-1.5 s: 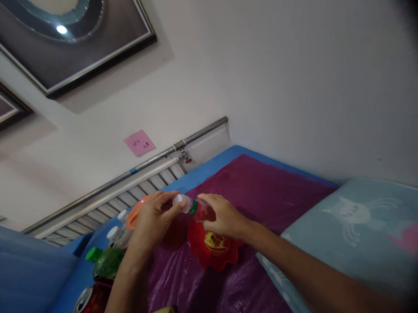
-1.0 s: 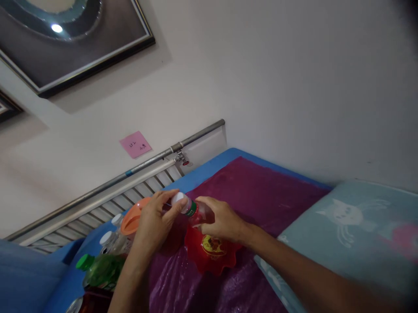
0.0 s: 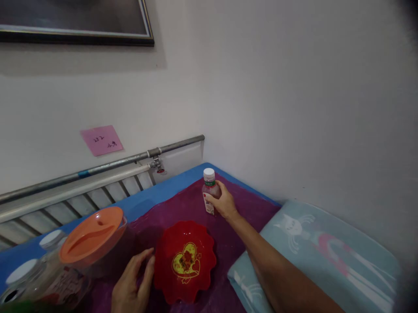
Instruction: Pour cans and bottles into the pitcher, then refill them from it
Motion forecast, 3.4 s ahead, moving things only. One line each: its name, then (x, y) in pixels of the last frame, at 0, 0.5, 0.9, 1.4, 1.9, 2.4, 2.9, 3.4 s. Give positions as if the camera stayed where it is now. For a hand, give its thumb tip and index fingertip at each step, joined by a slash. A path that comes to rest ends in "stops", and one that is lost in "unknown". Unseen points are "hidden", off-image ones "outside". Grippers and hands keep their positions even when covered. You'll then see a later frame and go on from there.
small clear bottle with white cap and green neck band: (210, 192) (211, 192) (207, 185) (205, 180) (202, 176) (199, 172) stops
green plastic soda bottle: outside outside outside outside outside outside outside (128, 300)
left hand: (154, 261)/(154, 251) (153, 264)/(155, 255) (154, 265)/(156, 257) (155, 267)/(158, 260) (157, 266)/(161, 260) (112, 273)/(117, 260) outside outside/(56, 291)
right hand: (206, 194)/(212, 181) (213, 221)/(215, 224) (206, 213)/(208, 205) (208, 208)/(205, 199) unknown

